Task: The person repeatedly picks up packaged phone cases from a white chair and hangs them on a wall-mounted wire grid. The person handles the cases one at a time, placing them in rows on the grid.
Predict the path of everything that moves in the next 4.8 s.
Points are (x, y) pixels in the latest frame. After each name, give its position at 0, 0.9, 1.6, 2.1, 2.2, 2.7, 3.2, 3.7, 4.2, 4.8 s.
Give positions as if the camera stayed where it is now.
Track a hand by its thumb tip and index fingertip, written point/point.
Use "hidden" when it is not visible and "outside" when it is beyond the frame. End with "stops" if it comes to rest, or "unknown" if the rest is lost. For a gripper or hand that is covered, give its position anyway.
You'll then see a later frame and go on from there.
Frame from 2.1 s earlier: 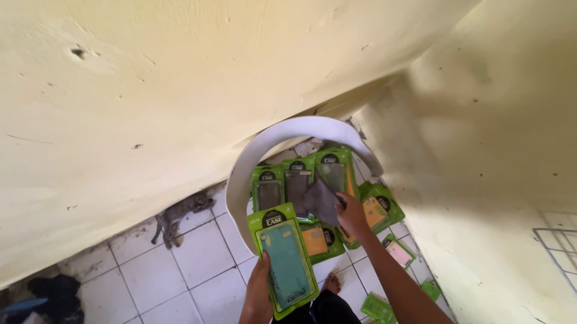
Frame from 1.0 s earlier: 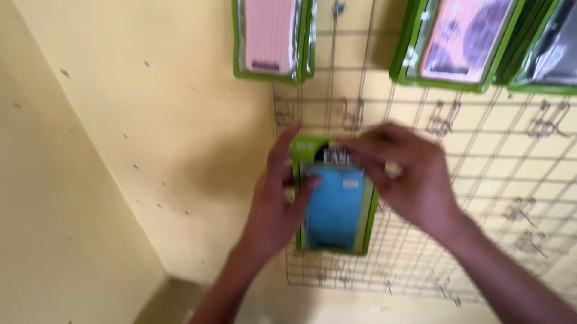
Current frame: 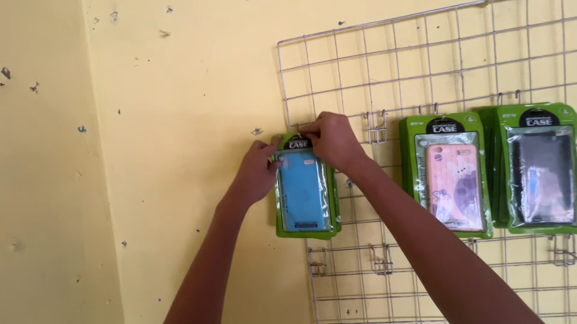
left hand: (280, 160)/(281, 134) (287, 202)/(269, 164) outside unknown
right hand: (309, 135)/(301, 128) (313, 173)/(309, 148) outside outside outside outside outside outside outside outside

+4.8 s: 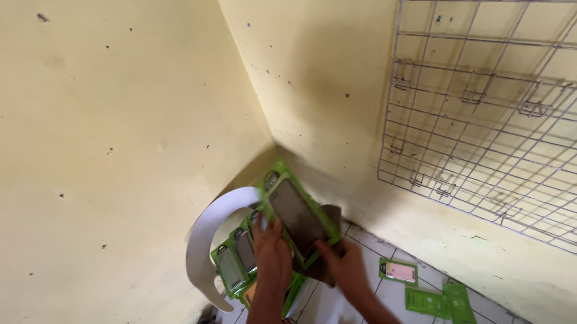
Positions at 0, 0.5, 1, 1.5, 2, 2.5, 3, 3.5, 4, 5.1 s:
black phone case in green package: (296, 215) (277, 231) (272, 246) (198, 261) (218, 289) (229, 284) (296, 241) (398, 249) (524, 224) outside
dark gray-brown wiping cloth: (328, 243) (357, 215) (259, 236) (294, 259) (277, 254) (263, 260) stops
left hand: (271, 221)/(266, 205) (275, 233)/(270, 216) (262, 242)/(278, 226) (182, 266)/(197, 251) (200, 297)/(217, 284) (211, 284)/(228, 279) (282, 229)/(296, 230) (381, 233)/(392, 234) (525, 219)/(526, 167) outside
right hand: (314, 248)/(316, 251) (360, 225)/(354, 218) (264, 266)/(246, 240) (295, 264)/(298, 255) (275, 251)/(284, 251) (268, 240)/(270, 232) (321, 231)/(324, 219) (417, 258)/(421, 243) (544, 244)/(551, 237) outside

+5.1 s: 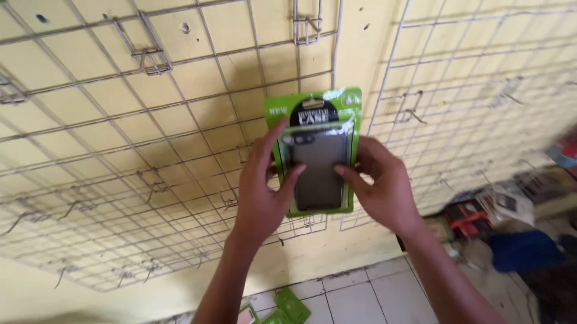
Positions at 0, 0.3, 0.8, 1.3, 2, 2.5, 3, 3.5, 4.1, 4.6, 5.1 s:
black phone case in green package: (316, 156) (319, 124) (321, 118) (319, 106) (312, 112) (395, 93) hidden hidden hidden hidden hidden
left hand: (305, 168)/(285, 121) (321, 137)/(302, 84) (332, 126)/(322, 83) (329, 145)/(315, 95) (323, 157)/(307, 115) (223, 275)/(219, 261) outside outside outside outside outside
right hand: (340, 169)/(343, 144) (352, 137)/(355, 111) (353, 124)/(359, 109) (352, 128)/(362, 112) (343, 148)/(351, 135) (292, 239)/(293, 225) outside outside outside outside outside

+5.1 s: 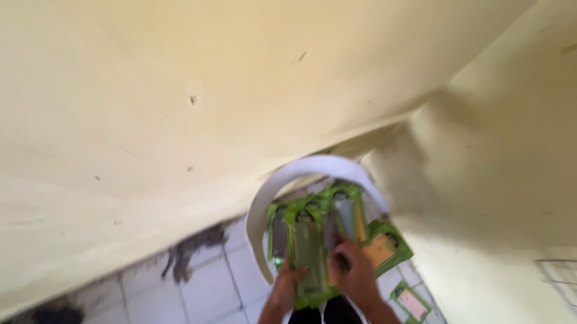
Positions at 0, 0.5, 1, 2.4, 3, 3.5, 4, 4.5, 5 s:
pale green phone case in green package: (308, 252) (322, 249) (328, 230) (323, 294) (292, 253) (292, 251) (272, 283) (375, 316) outside
dark gray-brown wiping cloth: (334, 238) (328, 232) (322, 269) (412, 250) (283, 298) (340, 256) (315, 232) (323, 244) (323, 244)
left hand: (305, 275)/(289, 250) (296, 243)/(329, 236) (293, 225)/(335, 226) (307, 289)/(344, 285) (253, 237)/(288, 224) (271, 256)/(257, 234) (258, 286)/(240, 272) (366, 303)/(363, 277) outside
right hand: (330, 258)/(335, 251) (312, 279)/(313, 238) (318, 319)/(311, 281) (431, 262)/(428, 240) outside/(273, 299) (327, 267)/(331, 262) (331, 231)/(333, 231) (432, 312)/(414, 295) outside

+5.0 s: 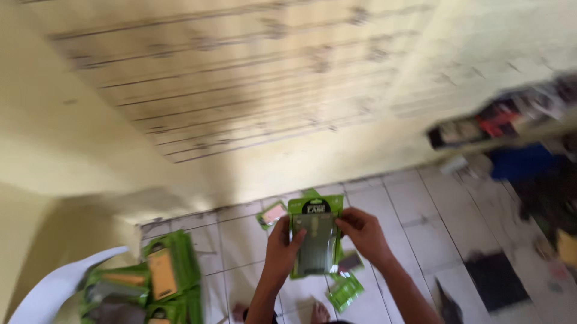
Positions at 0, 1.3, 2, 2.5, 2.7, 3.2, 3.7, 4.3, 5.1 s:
pale green phone case in green package: (315, 238) outside outside hidden hidden hidden hidden hidden hidden
smoky dark phone case in green package: (136, 310) (136, 310) (136, 310) (136, 310) (136, 310) (136, 310) (136, 310) (148, 305) (135, 310)
dark gray-brown wiping cloth: (117, 313) (117, 313) (117, 313) (117, 313) (117, 313) (117, 313) (160, 290) (157, 272) (139, 269)
left hand: (303, 233)/(298, 219) outside outside (273, 152)/(252, 144) (237, 249)/(221, 250) outside (175, 299)/(155, 308) (176, 292)/(158, 314) (138, 322)/(130, 318)
right hand: (339, 225)/(336, 221) outside outside (319, 102)/(312, 91) (267, 164)/(257, 156) (198, 268)/(190, 264) (180, 271)/(180, 261) (189, 256)/(193, 255) (157, 251)/(158, 245)

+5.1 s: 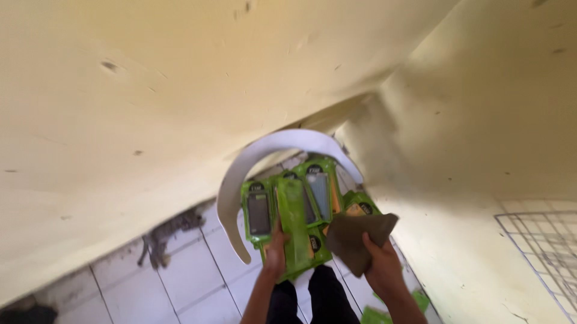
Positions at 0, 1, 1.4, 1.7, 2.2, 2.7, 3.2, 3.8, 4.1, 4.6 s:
smoky dark phone case in green package: (294, 225) (303, 231) (298, 239) (317, 262) (264, 228) (240, 240) (284, 266) outside outside outside
dark gray-brown wiping cloth: (358, 238) outside outside (402, 276) (261, 292) (314, 233) (316, 212) (316, 212) hidden hidden
left hand: (282, 229)/(277, 211) (269, 235)/(317, 242) (266, 245)/(278, 218) (286, 257)/(303, 230) (224, 236)/(252, 208) (210, 233)/(228, 221) (261, 250)/(278, 245) outside outside outside
right hand: (367, 234)/(365, 223) outside/(295, 317) (353, 311)/(344, 283) (368, 311)/(386, 265) (259, 317)/(241, 274) (316, 231)/(317, 227) (335, 222)/(340, 209) outside outside outside

